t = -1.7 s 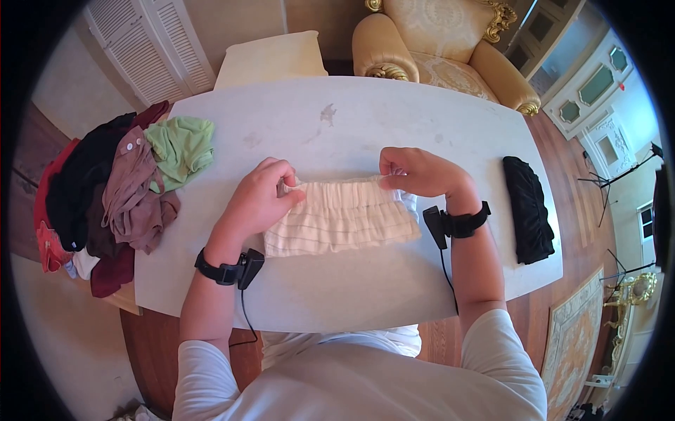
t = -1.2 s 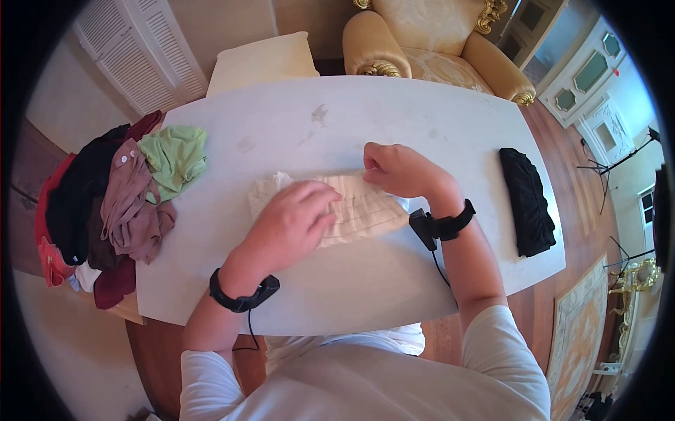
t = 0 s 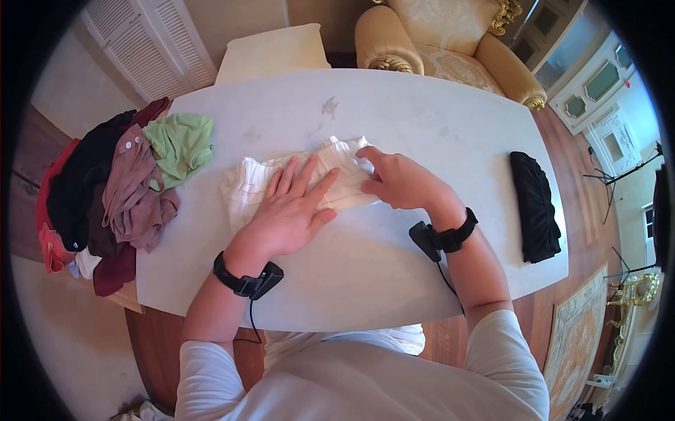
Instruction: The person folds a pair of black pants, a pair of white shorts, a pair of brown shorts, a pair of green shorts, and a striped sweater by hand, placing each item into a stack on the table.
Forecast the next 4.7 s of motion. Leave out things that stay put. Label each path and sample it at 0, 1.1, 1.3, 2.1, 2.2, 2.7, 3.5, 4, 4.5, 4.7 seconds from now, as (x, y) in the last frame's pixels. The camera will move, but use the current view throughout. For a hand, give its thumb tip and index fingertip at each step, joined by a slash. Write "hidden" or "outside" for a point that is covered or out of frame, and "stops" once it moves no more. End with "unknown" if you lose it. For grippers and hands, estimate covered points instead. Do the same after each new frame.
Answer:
white striped shorts: (306, 182) (309, 183) (312, 180) (313, 183) (328, 188) (333, 197) (328, 202) (329, 204) (329, 205) (332, 210)
left hand: (329, 212)/(330, 171) (311, 197)/(293, 155) (308, 192)/(290, 149) (265, 163)/(251, 165) (276, 167)/(264, 166) (289, 178)/(287, 163) (288, 174)/(275, 168) (286, 177)/(277, 177) (293, 178)/(287, 175) (298, 183)/(289, 181)
right hand: (369, 185)/(361, 156) (356, 196)/(353, 155) (362, 185)/(356, 152) (372, 154)/(373, 141) (374, 160)/(375, 147) (382, 178)/(383, 161) (365, 192)/(364, 166) (368, 186)/(370, 172) (367, 170)/(369, 170) (364, 169)/(370, 170)

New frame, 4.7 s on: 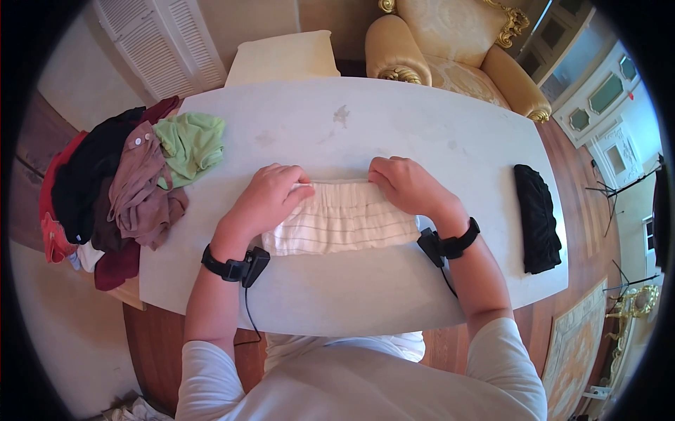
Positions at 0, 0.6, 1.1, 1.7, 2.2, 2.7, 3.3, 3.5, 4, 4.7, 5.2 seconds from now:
left hand: (309, 188)/(300, 186) (303, 178)/(283, 184) (292, 168)/(272, 169) (295, 199)/(268, 196) (292, 190)/(285, 181) (296, 191)/(295, 185) (295, 191)/(294, 186) (294, 191)/(294, 185) (294, 191)/(293, 185) (294, 190)/(290, 184) (302, 210)/(291, 193)
right hand: (374, 178)/(379, 179) (365, 185)/(381, 186) (370, 184)/(379, 178) (381, 201)/(391, 181) (386, 192)/(389, 177) (386, 194)/(386, 174) (398, 200)/(394, 172) (397, 195)/(399, 173) (393, 186)/(401, 180) (391, 181)/(393, 174) (389, 222)/(389, 203)

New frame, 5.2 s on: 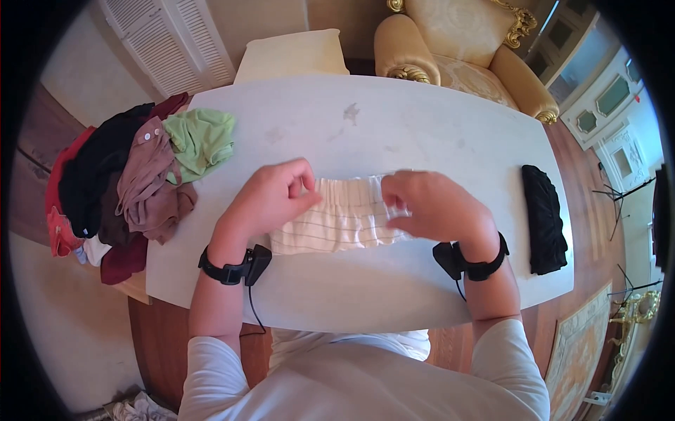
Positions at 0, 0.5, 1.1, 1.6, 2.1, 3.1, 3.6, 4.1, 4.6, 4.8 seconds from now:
white striped shorts: (344, 214) (346, 214) (348, 223) (376, 210) (477, 202) (557, 223) (555, 218) (552, 223) (551, 221) (551, 217)
left hand: (311, 205)/(301, 189) (315, 247)/(308, 211) (296, 205)/(270, 186) (304, 161)/(299, 157) (303, 154)/(303, 161) (307, 157)/(302, 164) stops
right hand: (398, 219)/(399, 200) (396, 230)/(394, 202) (369, 205)/(367, 189) (393, 208)/(400, 188) (489, 213)/(501, 207) (564, 225)/(569, 220) (566, 222)/(568, 217) (550, 217)/(559, 194) (534, 223)/(550, 197) unknown

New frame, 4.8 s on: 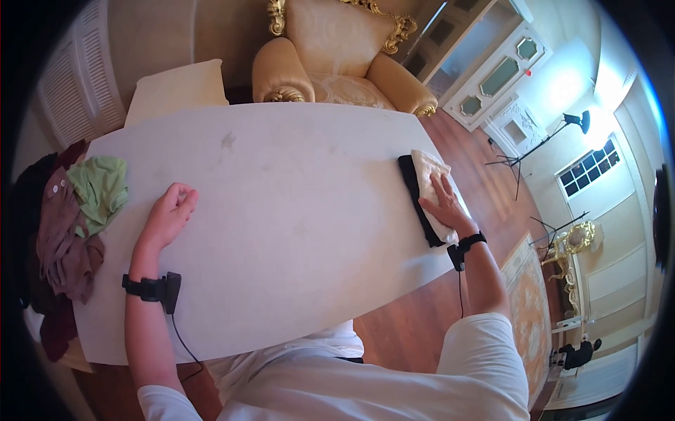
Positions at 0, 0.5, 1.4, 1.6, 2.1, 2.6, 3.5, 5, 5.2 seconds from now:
brown buttoned shorts: (63, 245) (63, 245) (63, 245) (63, 245) (63, 245) (63, 245) (69, 242) (186, 163) (194, 196)
left hand: (195, 194)/(192, 197) (201, 197)/(193, 198) (200, 200)/(192, 197) (198, 202)/(192, 197) (197, 204)/(194, 200) (193, 198)/(191, 197) (67, 214)/(55, 211) (120, 125)/(128, 114) (150, 157)/(158, 151)

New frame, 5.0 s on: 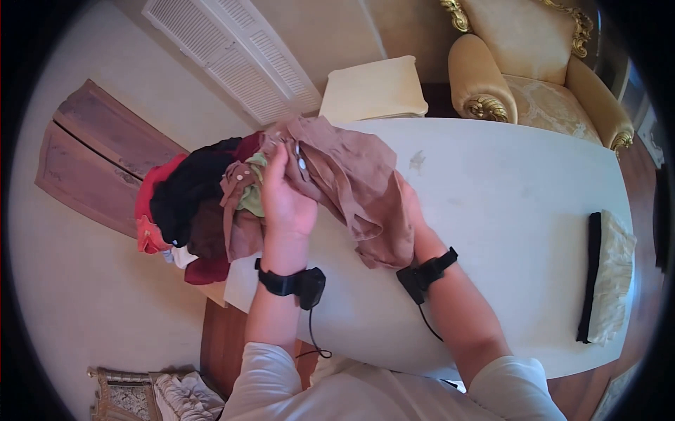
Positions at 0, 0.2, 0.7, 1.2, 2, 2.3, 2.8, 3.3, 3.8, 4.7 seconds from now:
brown buttoned shorts: (353, 187) (369, 209) (372, 213) (378, 213) (397, 210) (398, 221) (378, 217) (375, 208) (348, 164) (338, 215)
left hand: (279, 146)/(290, 134) (325, 165)/(336, 160) (330, 174)/(349, 166) (332, 172)/(352, 161) (345, 173)/(357, 165) (345, 167)/(352, 149) (314, 160)/(324, 124) (360, 176)/(377, 151) (304, 151)/(315, 131) (260, 180)/(265, 138)
right hand: (375, 192)/(380, 179) (372, 200)/(376, 186) (371, 205)/(375, 198) (374, 205)/(377, 198) (399, 185)/(401, 170) (397, 176)/(405, 158) (380, 202)/(386, 176) (403, 157)/(407, 127) (414, 153)/(422, 134) (474, 151)/(486, 119)

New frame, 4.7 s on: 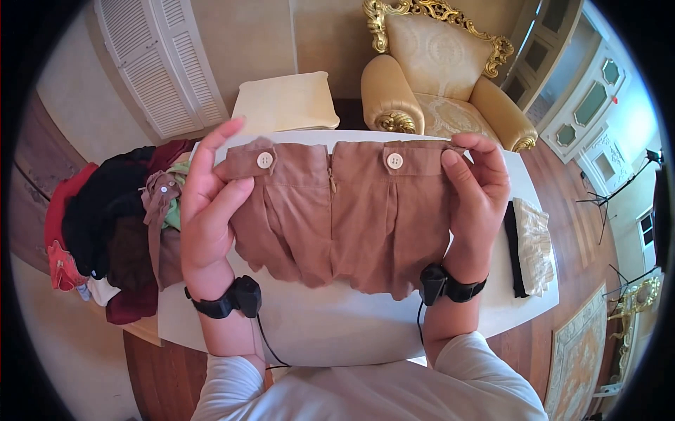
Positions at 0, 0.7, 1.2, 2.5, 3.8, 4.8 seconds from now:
brown buttoned shorts: (340, 213) (328, 221) (324, 231) (338, 213) (346, 202) (344, 204)
left hand: (247, 179)/(254, 132) (257, 184)/(252, 157) (265, 194)/(260, 170) (260, 185)/(258, 166) (273, 190)/(276, 140) (272, 189)/(275, 141)
right hand: (449, 157)/(459, 136) (427, 179)/(413, 170) (426, 192)/(410, 186) (451, 161)/(446, 158) (463, 149)/(470, 138) (461, 151)/(467, 138)

